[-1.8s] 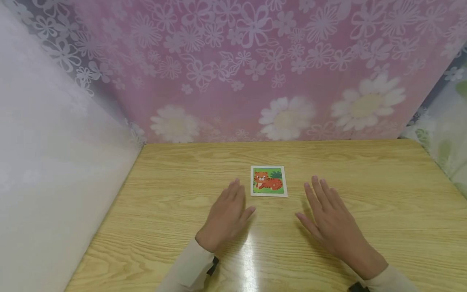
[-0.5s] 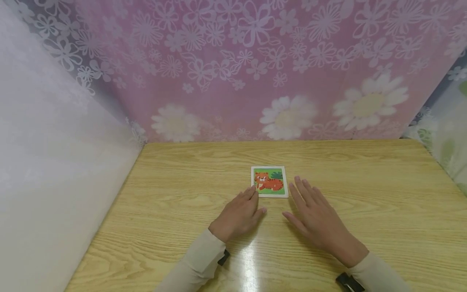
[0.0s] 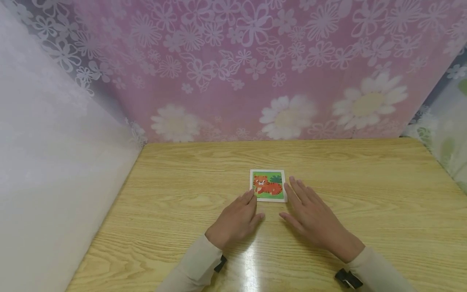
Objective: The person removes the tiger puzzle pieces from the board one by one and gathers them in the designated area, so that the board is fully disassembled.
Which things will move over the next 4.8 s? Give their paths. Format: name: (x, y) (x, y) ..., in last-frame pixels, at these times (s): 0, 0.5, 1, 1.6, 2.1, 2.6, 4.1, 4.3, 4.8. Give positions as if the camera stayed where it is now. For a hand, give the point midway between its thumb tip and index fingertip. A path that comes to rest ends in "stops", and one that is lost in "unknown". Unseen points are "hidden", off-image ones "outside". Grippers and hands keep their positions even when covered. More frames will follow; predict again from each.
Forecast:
left hand: (264, 204) (264, 208) (263, 210) (261, 211) (258, 193) (259, 183) stops
right hand: (288, 199) (282, 198) (277, 197) stops

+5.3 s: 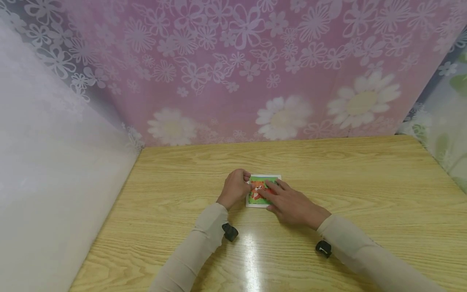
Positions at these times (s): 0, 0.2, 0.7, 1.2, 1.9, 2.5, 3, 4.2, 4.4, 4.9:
green corner puzzle piece with tiger ear: (255, 182) (255, 182) (254, 182) (255, 180) (254, 180) (234, 176) (216, 177) (208, 181) stops

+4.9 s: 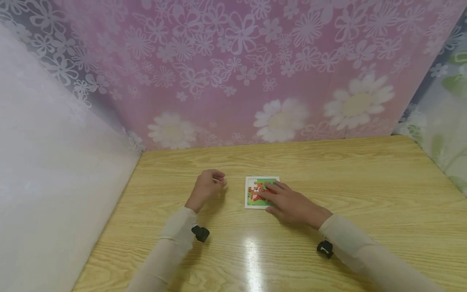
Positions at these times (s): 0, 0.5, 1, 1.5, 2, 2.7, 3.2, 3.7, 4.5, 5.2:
orange puzzle piece with tiger face: (253, 191) (253, 191) (253, 191) (253, 191) (253, 191) (253, 191) (253, 191) (252, 189) (225, 188) (210, 191)
left hand: (231, 179) (253, 189) (256, 193) (256, 192) (256, 192) (256, 192) (255, 187) (254, 185) (224, 183) (211, 187)

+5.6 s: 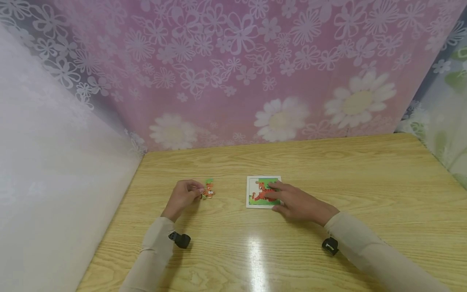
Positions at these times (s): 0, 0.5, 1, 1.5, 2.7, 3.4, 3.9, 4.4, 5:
left hand: (209, 189) (210, 190) (211, 189) (212, 187) (255, 197) (258, 200) stops

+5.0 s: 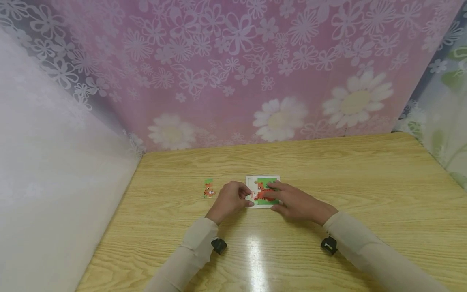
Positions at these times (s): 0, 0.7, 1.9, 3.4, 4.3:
green corner puzzle piece with tiger paws: (252, 197) (253, 198) (214, 199) (207, 202) (207, 202)
left hand: (257, 200) (254, 194) (216, 195) (210, 199) (225, 189)

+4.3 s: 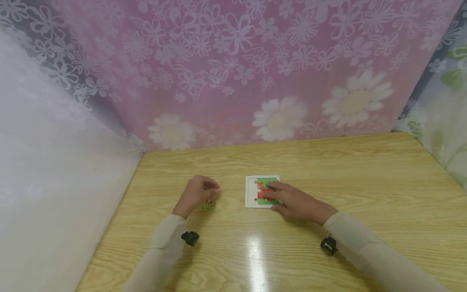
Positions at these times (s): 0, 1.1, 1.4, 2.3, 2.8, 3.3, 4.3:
green edge puzzle piece with orange patch: (262, 182) (262, 182) (262, 182) (262, 182) (261, 181) (261, 180) (223, 179)
left hand: (225, 189) (262, 182) (262, 182) (262, 182) (262, 183) (259, 179) (223, 179)

